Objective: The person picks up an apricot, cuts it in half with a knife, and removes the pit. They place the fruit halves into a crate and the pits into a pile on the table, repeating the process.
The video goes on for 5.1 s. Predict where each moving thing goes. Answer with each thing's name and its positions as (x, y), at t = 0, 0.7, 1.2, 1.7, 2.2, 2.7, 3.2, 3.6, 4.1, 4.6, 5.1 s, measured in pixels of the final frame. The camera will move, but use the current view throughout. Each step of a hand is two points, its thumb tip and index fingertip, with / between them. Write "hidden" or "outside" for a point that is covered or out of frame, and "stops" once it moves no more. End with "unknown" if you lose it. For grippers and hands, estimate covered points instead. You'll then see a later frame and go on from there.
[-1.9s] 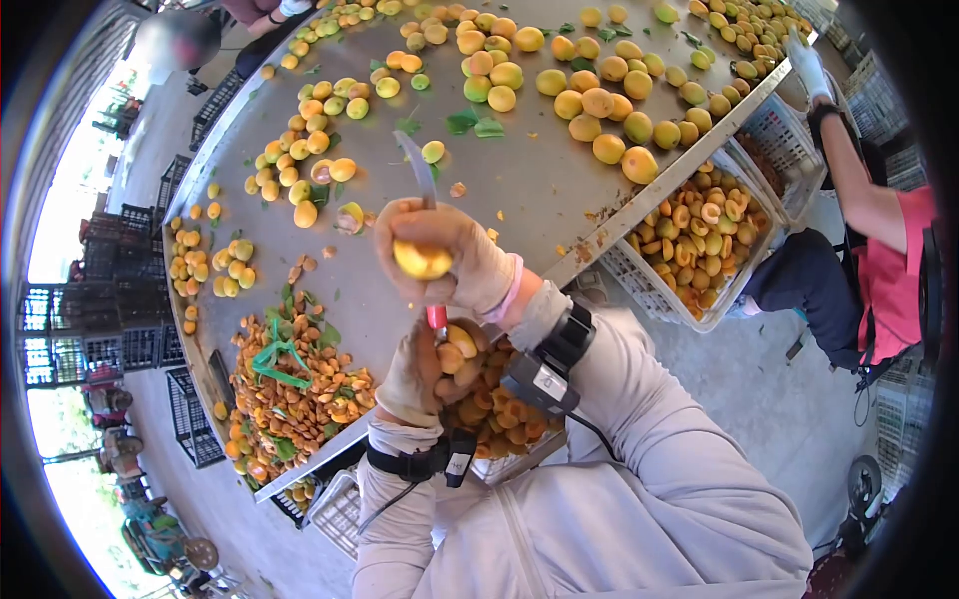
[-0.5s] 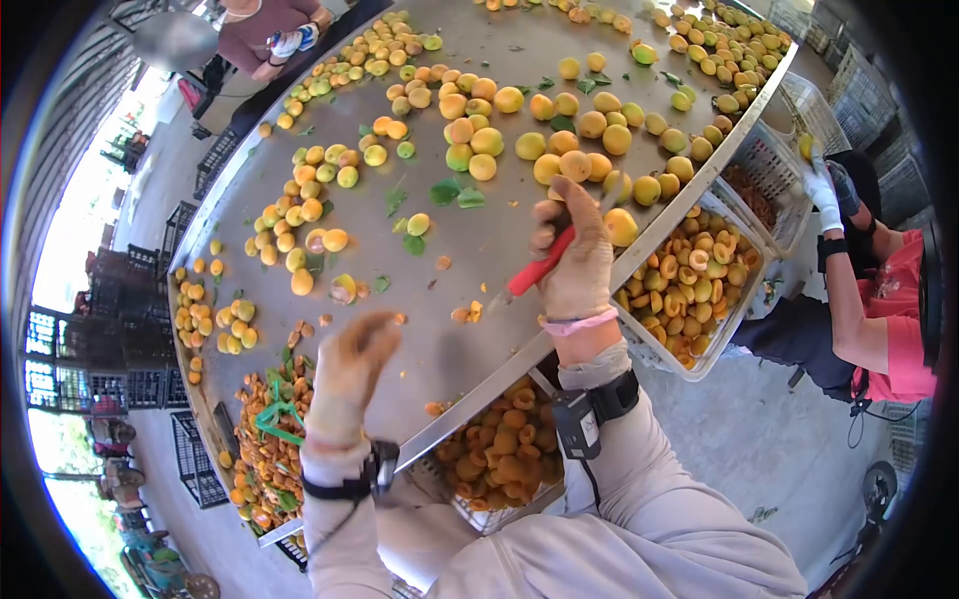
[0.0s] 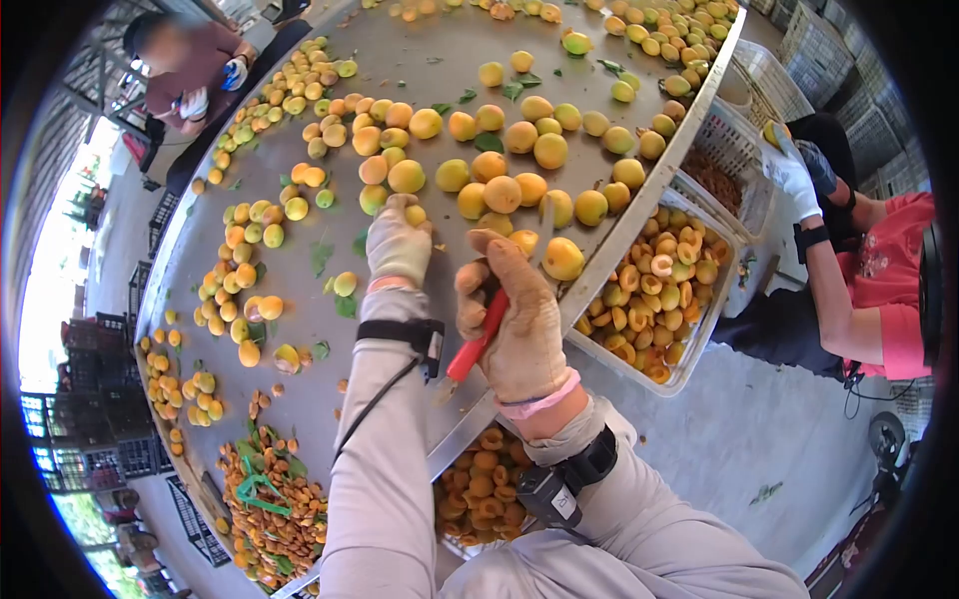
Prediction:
red-handled knife: (502, 299) (343, 475) (340, 478) (336, 472) (339, 460) (347, 506) (340, 408) (335, 457) (353, 421) (326, 440) (329, 465)
yellow apricot: (414, 216) (266, 464) (282, 467) (285, 472) (247, 485) (298, 495) (313, 491) (352, 490) (348, 505) (279, 468) (295, 465)
left hand: (426, 223)/(409, 197) (239, 476)/(260, 439) (242, 471)/(268, 437) (301, 479)/(270, 448) (265, 491)/(241, 457) (308, 497)/(287, 468) (279, 479)/(308, 461) (325, 473)/(353, 467) (322, 480)/(354, 481) (272, 462)/(267, 433) (315, 463)/(313, 445)
right hand: (507, 247)/(476, 242) (328, 491)/(334, 492) (330, 500)/(328, 503) (320, 485)/(320, 476) (319, 495)/(322, 486) (300, 486)/(315, 487) (298, 400)/(293, 388) (298, 464)/(272, 462) (336, 376)/(321, 388) (292, 454)/(312, 443) (317, 477)/(310, 459)

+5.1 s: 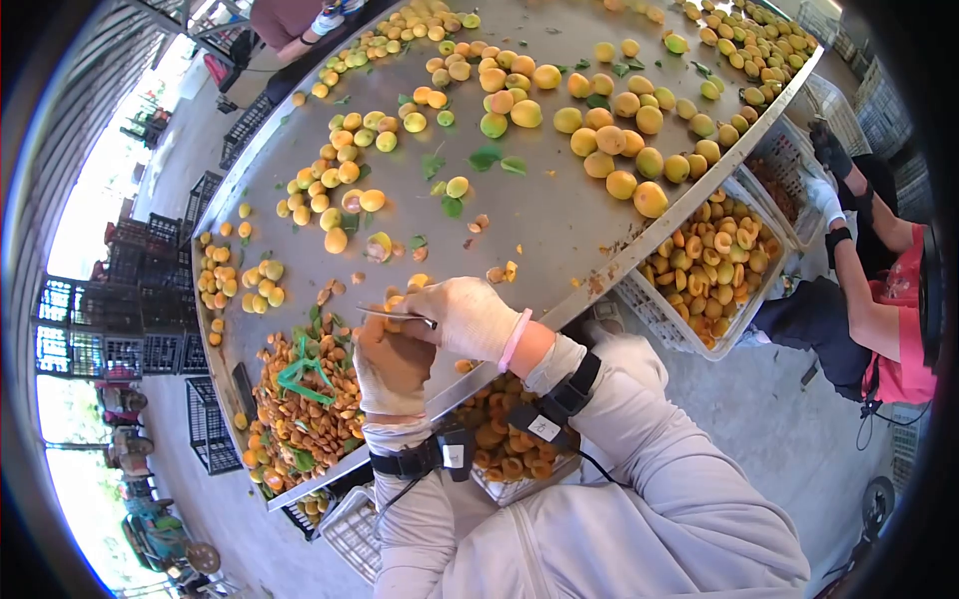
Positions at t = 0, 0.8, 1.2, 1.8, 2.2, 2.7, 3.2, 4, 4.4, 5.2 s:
red-handled knife: (426, 320) (505, 231) (500, 243) (320, 252) (324, 303) (339, 401) (356, 384) (345, 394) (335, 408) (324, 390)
yellow apricot: (394, 311) (420, 286) (462, 434) hidden hidden hidden hidden hidden hidden hidden
orange apricot: (336, 241) (336, 241) (336, 241) (331, 249) (308, 369) (302, 377) (321, 374) (303, 391) (331, 385) (322, 387)
left hand: (413, 315)/(414, 300) (430, 287)/(412, 280) (435, 387)/(411, 351) (311, 374)/(302, 358) (292, 383)/(294, 359) (283, 400)/(291, 369) (321, 392)/(300, 366) (289, 408)/(284, 379) (316, 394)/(318, 377) (295, 399)/(309, 370)
right hand: (410, 330)/(406, 313) (474, 196)/(473, 209) (464, 220)/(467, 228) (321, 252)/(319, 246) (282, 366)/(296, 352) (331, 413)/(332, 411) (350, 398)/(353, 396) (332, 402)/(323, 383) (327, 411)/(299, 380) (299, 375)/(295, 353)

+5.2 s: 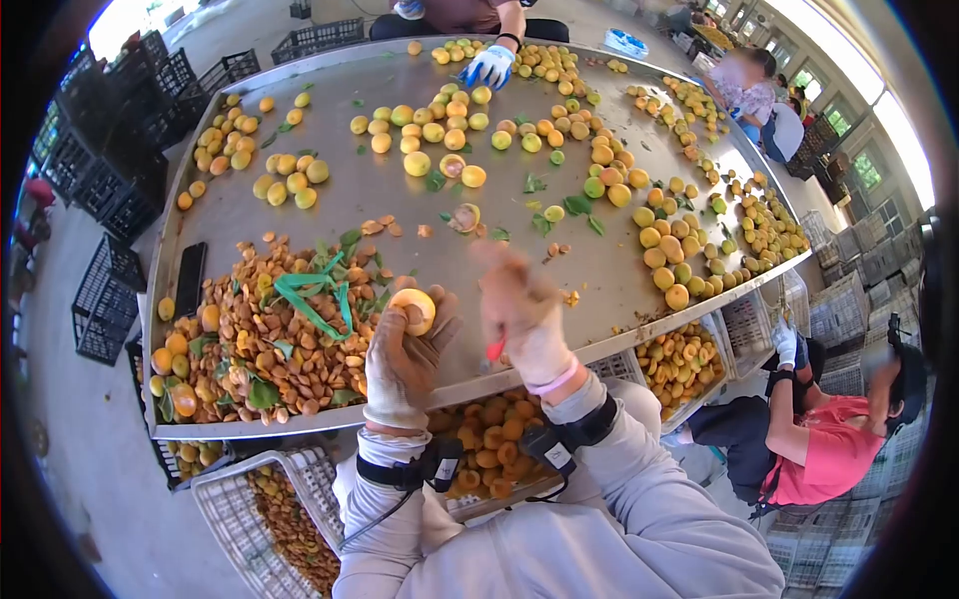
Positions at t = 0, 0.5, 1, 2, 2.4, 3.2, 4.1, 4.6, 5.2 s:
red-handled knife: (506, 307) (486, 246) (448, 249) (490, 268) (429, 224) (460, 251) (464, 284) (415, 327) (441, 320)
orange apricot: (411, 311) (441, 339) (450, 344) (468, 343) hidden hidden hidden hidden hidden
blemished yellow apricot: (466, 217) (466, 217) (466, 217) (466, 217) (453, 213) (415, 242) (356, 291) (371, 294) (408, 295)
left hand: (390, 308)/(415, 285) (412, 312)/(445, 317) (412, 302)/(457, 336) (473, 347)/(472, 340) (487, 387)/(495, 378) (394, 299)/(376, 255) (323, 296)/(360, 268) (340, 293)/(378, 267) (429, 302)/(400, 262)
right hand: (489, 278)/(476, 253) (460, 223)/(424, 222) (434, 210)/(411, 221) (470, 270)/(477, 264) (417, 230)/(426, 222) (408, 231)/(411, 236) (437, 286)/(433, 300) (397, 332)/(396, 333) (420, 325)/(418, 325)

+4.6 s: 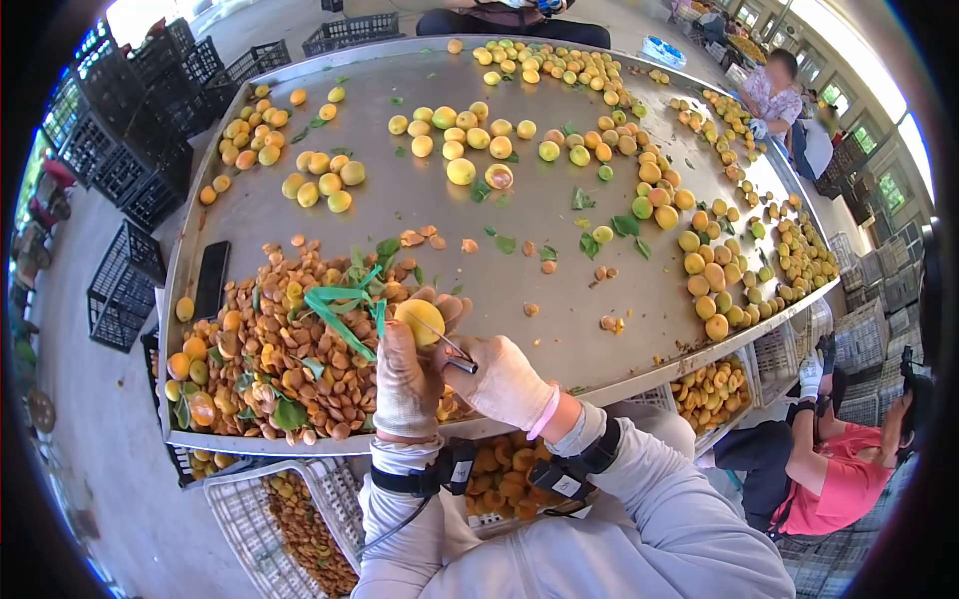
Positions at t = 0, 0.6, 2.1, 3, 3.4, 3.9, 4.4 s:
red-handled knife: (465, 361) (492, 355) (555, 288) (506, 261) (534, 265) (499, 298) (486, 348)
blemished yellow apricot: (418, 323) (464, 331) (440, 339) (461, 354) (444, 324) (420, 322) (388, 336)
left hand: (387, 329)/(427, 294) (490, 344)/(455, 294) (406, 313)/(440, 298) (435, 317)/(451, 335) (418, 310)/(437, 299) (397, 310)/(413, 295) (350, 320)/(378, 304)
right hand: (445, 367)/(442, 366) (471, 359)/(467, 358) (519, 264)/(510, 269) (492, 221)/(479, 222) (530, 216)/(514, 218) (466, 304)/(479, 288) (471, 371)/(473, 356)

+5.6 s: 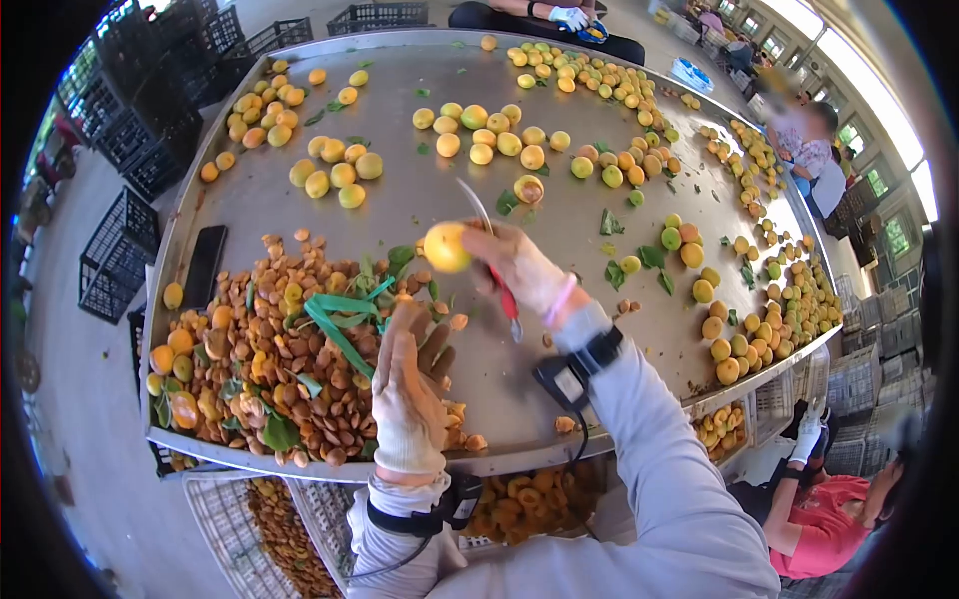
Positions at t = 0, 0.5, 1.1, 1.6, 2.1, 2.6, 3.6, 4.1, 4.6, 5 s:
red-handled knife: (493, 267) (507, 399) (514, 387) (519, 395) (510, 395) (525, 406) (530, 402) (510, 416) (537, 419) (507, 418)
large yellow apricot: (447, 247) (433, 344) (479, 371) (490, 384) (478, 383) (500, 387) (507, 381) (483, 389) (430, 368) (445, 381)
left hand: (402, 337)/(412, 308) (406, 351)/(440, 329) (482, 393)/(445, 327) (518, 399)/(478, 338) (519, 391)/(466, 325) (532, 409)/(484, 328) (521, 404)/(497, 346) (517, 401)/(486, 354) (420, 372)/(438, 342) (402, 361)/(453, 359)
right hand: (461, 241)/(450, 239) (477, 410)/(473, 408) (484, 401)/(483, 394) (493, 402)/(494, 393) (489, 409)/(485, 397) (512, 412)/(513, 397) (505, 415)/(506, 405) (485, 432)/(480, 425) (525, 429)/(520, 421) (492, 430)/(492, 420)

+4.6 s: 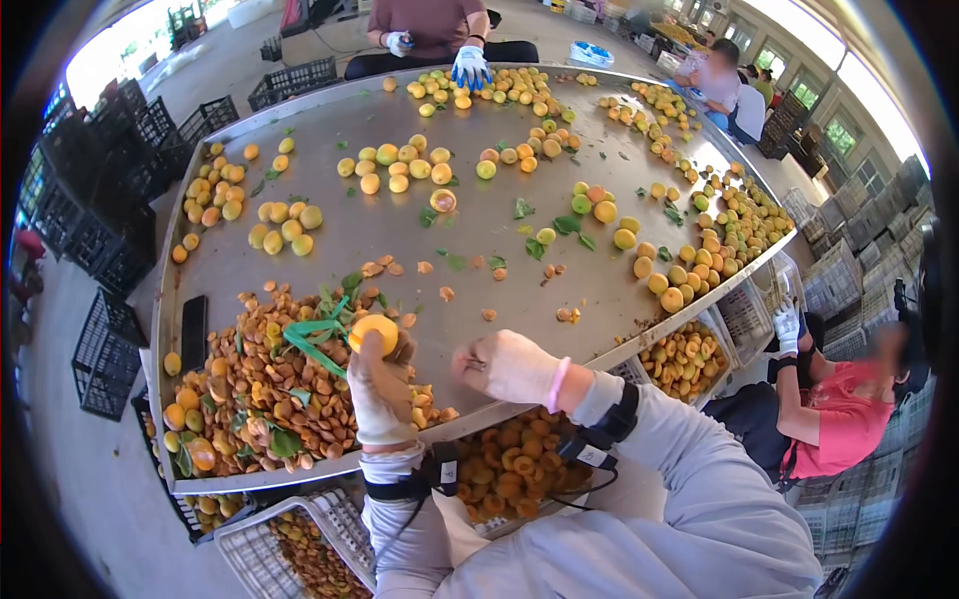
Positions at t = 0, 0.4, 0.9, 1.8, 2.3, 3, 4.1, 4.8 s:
red-handled knife: (474, 364) (449, 370) (447, 371) (449, 369) (442, 363) (456, 330) (443, 376) (469, 373)
large yellow apricot: (375, 335) (390, 345) (390, 347) (394, 346) (400, 348) (417, 342) (383, 348) (408, 342)
left hand: (365, 336)/(378, 319) (354, 335)/(394, 331) (357, 335)/(390, 334) (366, 336)/(398, 334) (370, 334)/(396, 332) (387, 331)/(415, 327) (343, 342)/(381, 326) (406, 342)/(405, 318)
right hand: (465, 373)/(462, 370) (439, 380)/(441, 376) (447, 380)/(441, 370) (444, 374)/(438, 372) (451, 363)/(444, 354) (430, 348)/(436, 328) (430, 385)/(442, 378) (457, 398)/(461, 399)

